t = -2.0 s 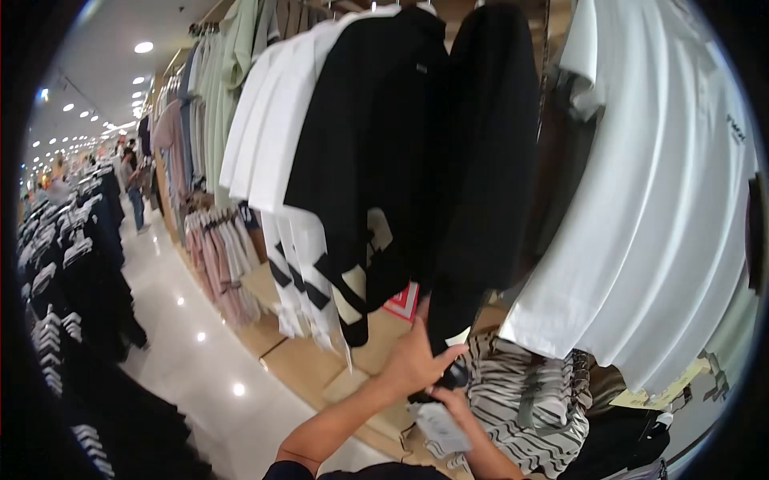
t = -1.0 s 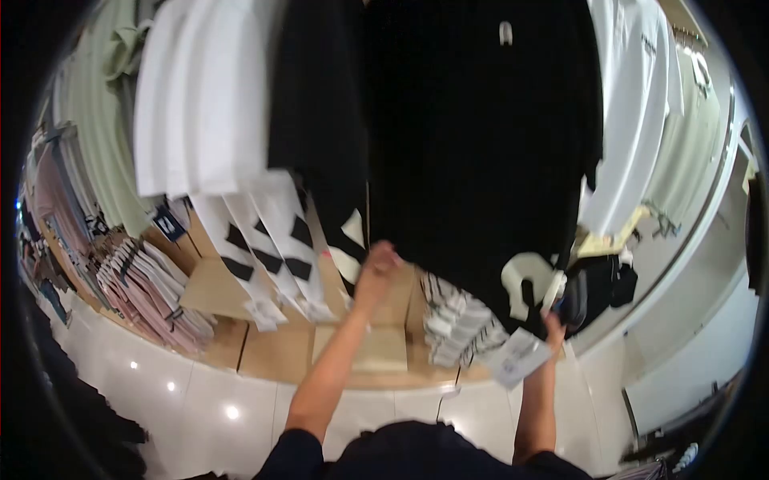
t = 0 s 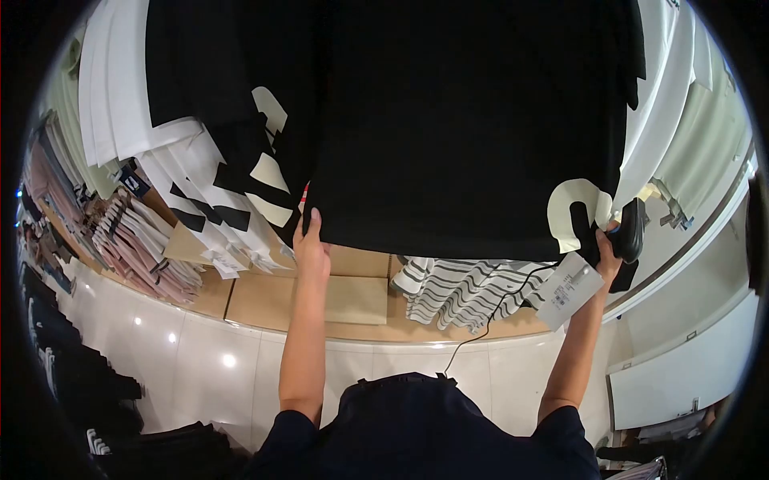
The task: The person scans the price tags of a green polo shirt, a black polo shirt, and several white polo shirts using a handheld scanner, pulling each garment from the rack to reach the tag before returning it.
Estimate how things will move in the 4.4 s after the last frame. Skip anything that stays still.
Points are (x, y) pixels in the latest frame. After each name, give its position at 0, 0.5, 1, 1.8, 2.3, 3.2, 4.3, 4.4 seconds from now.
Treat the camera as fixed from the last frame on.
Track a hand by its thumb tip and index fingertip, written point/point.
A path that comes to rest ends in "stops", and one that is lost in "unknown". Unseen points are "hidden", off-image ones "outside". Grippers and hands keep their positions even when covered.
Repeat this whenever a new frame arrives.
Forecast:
black handheld barcode scanner: (630, 232) (537, 251) outside hidden (674, 27) (435, 308) (439, 329) (435, 328)
black polo shirt with A logo: (475, 120) (443, 57) (408, 17) (427, 34) (420, 43) (391, 192) (372, 123) (372, 123)
black polo shirt with A logo: (234, 90) (234, 90) (234, 90) (234, 90) (234, 90) (234, 90) (234, 90) (265, 143)
left hand: (315, 210)/(317, 201) (392, 241)/(366, 218) (419, 244)/(406, 245) (467, 269)/(449, 262) (392, 255)/(385, 258) (388, 317)/(397, 305) (301, 241)/(274, 222) (300, 236)/(291, 222)
right hand: (599, 233)/(607, 226) (505, 276)/(516, 251) (620, 6)/(626, 19) unknown

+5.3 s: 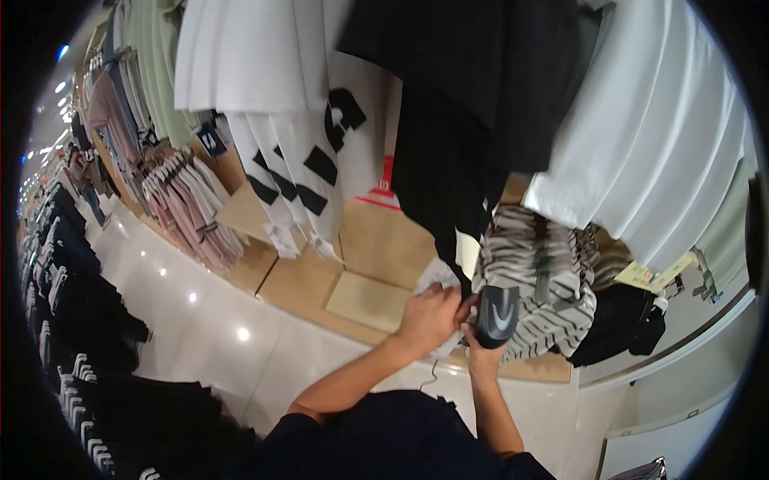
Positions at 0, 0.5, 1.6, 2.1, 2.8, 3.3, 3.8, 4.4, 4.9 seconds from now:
black handheld barcode scanner: (496, 316) (576, 263) (634, 284) (654, 285) (641, 245) (611, 269) (556, 303) (502, 337) (507, 340)
black polo shirt with A logo: (447, 126) (495, 69) (552, 68) (569, 77) (538, 75) (527, 120) (488, 210) (503, 230) (530, 248)
left hand: (465, 303)/(452, 299) (504, 327)/(506, 298) (443, 197)/(448, 197) (477, 176)/(476, 178) (444, 212)/(438, 217) (408, 221)/(402, 223) (381, 240)/(391, 226) (448, 306)/(454, 292) (473, 317)/(485, 310)
right hand: (460, 325)/(484, 307) (546, 270)/(567, 260) (609, 290)/(621, 268) (629, 289)/(642, 269) (620, 251)/(631, 237) (586, 274)/(603, 259) (523, 309)/(537, 287) (480, 346)/(482, 344) (479, 354)/(488, 340)

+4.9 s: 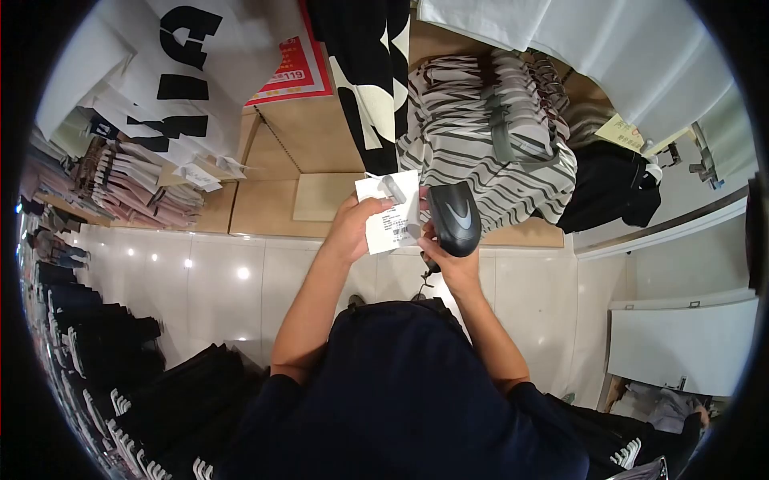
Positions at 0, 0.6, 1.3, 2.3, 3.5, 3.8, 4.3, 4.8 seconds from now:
black handheld barcode scanner: (454, 218) (472, 165) (417, 254) (422, 192) (583, 120) (572, 108) (559, 119) (617, 73)
black polo shirt with A logo: (363, 66) (343, 43) (343, 56) outside hidden (215, 7) (273, 55) (273, 55)
white polo shirt with A logo: (174, 72) (174, 72) (174, 72) (174, 72) outside outside outside outside
white polo shirt with A logo: (77, 67) (77, 67) (77, 67) (77, 67) outside (136, 2) stops
left hand: (389, 197)/(409, 184) (362, 180)/(418, 176) (310, 147)/(381, 145) (250, 181)/(242, 168) (150, 121)/(120, 120) (191, 110)/(180, 97) (302, 44)/(319, 41) (245, 64)/(259, 53)
right hand: (419, 242)/(429, 221) (441, 186)/(455, 176) (406, 284)/(411, 268) (395, 204)/(403, 196) (524, 86)/(554, 91) (510, 99)/(539, 94) (498, 122)/(532, 101) (572, 72)/(595, 63)

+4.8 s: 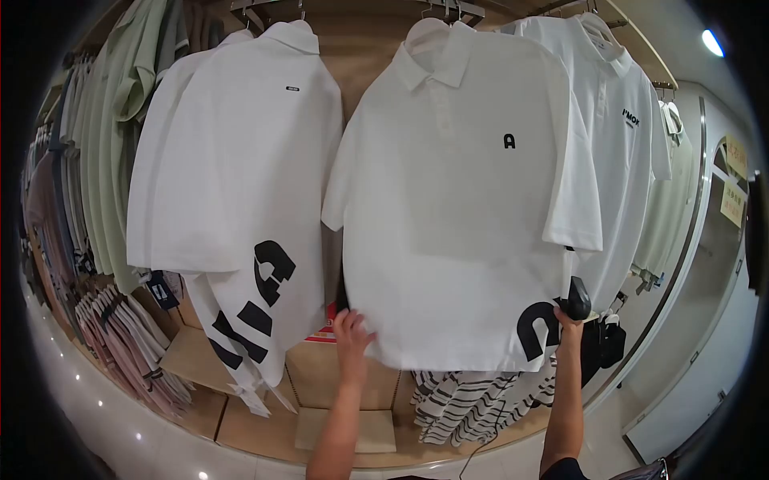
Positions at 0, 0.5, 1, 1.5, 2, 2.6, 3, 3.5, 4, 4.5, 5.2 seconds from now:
black handheld barcode scanner: (577, 299) (573, 323) (587, 324) (544, 351) (463, 402) (423, 425) (422, 421) (433, 429) (427, 416) (424, 417) (444, 433)
white polo shirt with A logo: (457, 210) (469, 215) (459, 259) (426, 304) (396, 314) (368, 332) (375, 333) (366, 321) (394, 226) (392, 208) (369, 198)
left hand: (368, 327)/(367, 317) (366, 319)/(359, 318) (345, 338)/(351, 333) (313, 362)/(324, 358) (385, 401)/(395, 396) (358, 393)/(367, 390) (375, 400)/(395, 398) (347, 382)/(376, 376) (389, 413)/(396, 415) (402, 420)/(404, 422) (460, 27)/(427, 35)
right hand: (556, 312)/(565, 298) (549, 336)/(560, 319) (560, 334)/(569, 321) (513, 363)/(523, 344) (441, 418)/(447, 404) (409, 444)/(412, 427) (405, 438)/(408, 433) (417, 446)/(420, 443) (411, 435)/(417, 416) (404, 435)/(411, 421) (442, 445)/(449, 430)

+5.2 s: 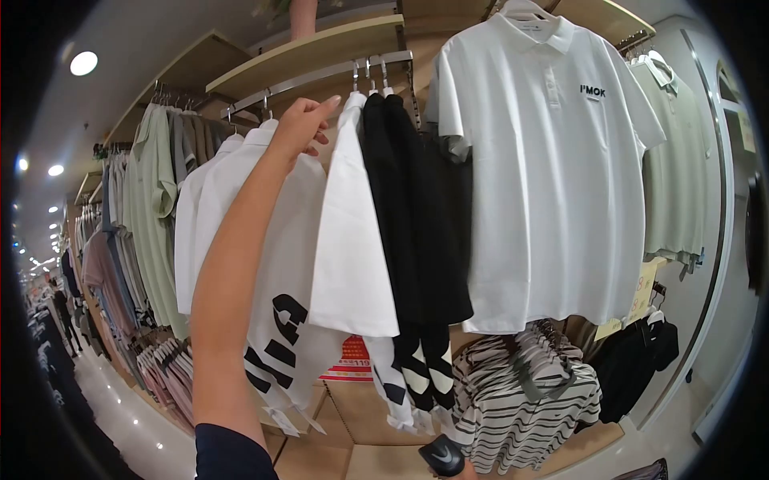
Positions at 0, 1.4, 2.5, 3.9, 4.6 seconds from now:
black handheld barcode scanner: (442, 456) (486, 436) (461, 470) (454, 459) (382, 451)
white polo shirt with A logo: (352, 252) (388, 430) (335, 442) (324, 396) (326, 453)
left hand: (338, 107)/(327, 120) (424, 423)/(422, 433) (262, 390)/(261, 379) (183, 275)/(180, 267) (303, 454)/(304, 447)
right hand: (438, 467)/(448, 453) (462, 443)/(468, 424) (444, 479)/(451, 471) (445, 469)/(442, 464) (359, 464)/(365, 455)

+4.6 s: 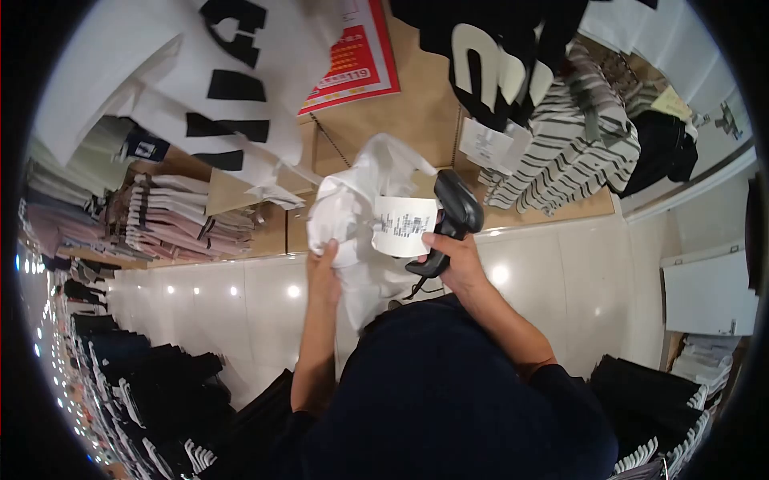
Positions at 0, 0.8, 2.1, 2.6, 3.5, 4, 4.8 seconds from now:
black handheld barcode scanner: (457, 206) (435, 267) (542, 255) (529, 227) (520, 207) (516, 199) (500, 231)
white polo shirt with A logo: (367, 228) (370, 217) (429, 248) (448, 184) outside outside hidden
left hand: (332, 241)/(327, 225) (345, 230)/(340, 201) (480, 216)/(493, 186) (498, 215)/(493, 193) unknown
right hand: (428, 237)/(430, 218) (434, 288)/(435, 269) (526, 299)/(522, 251) (514, 270)/(512, 224) unknown

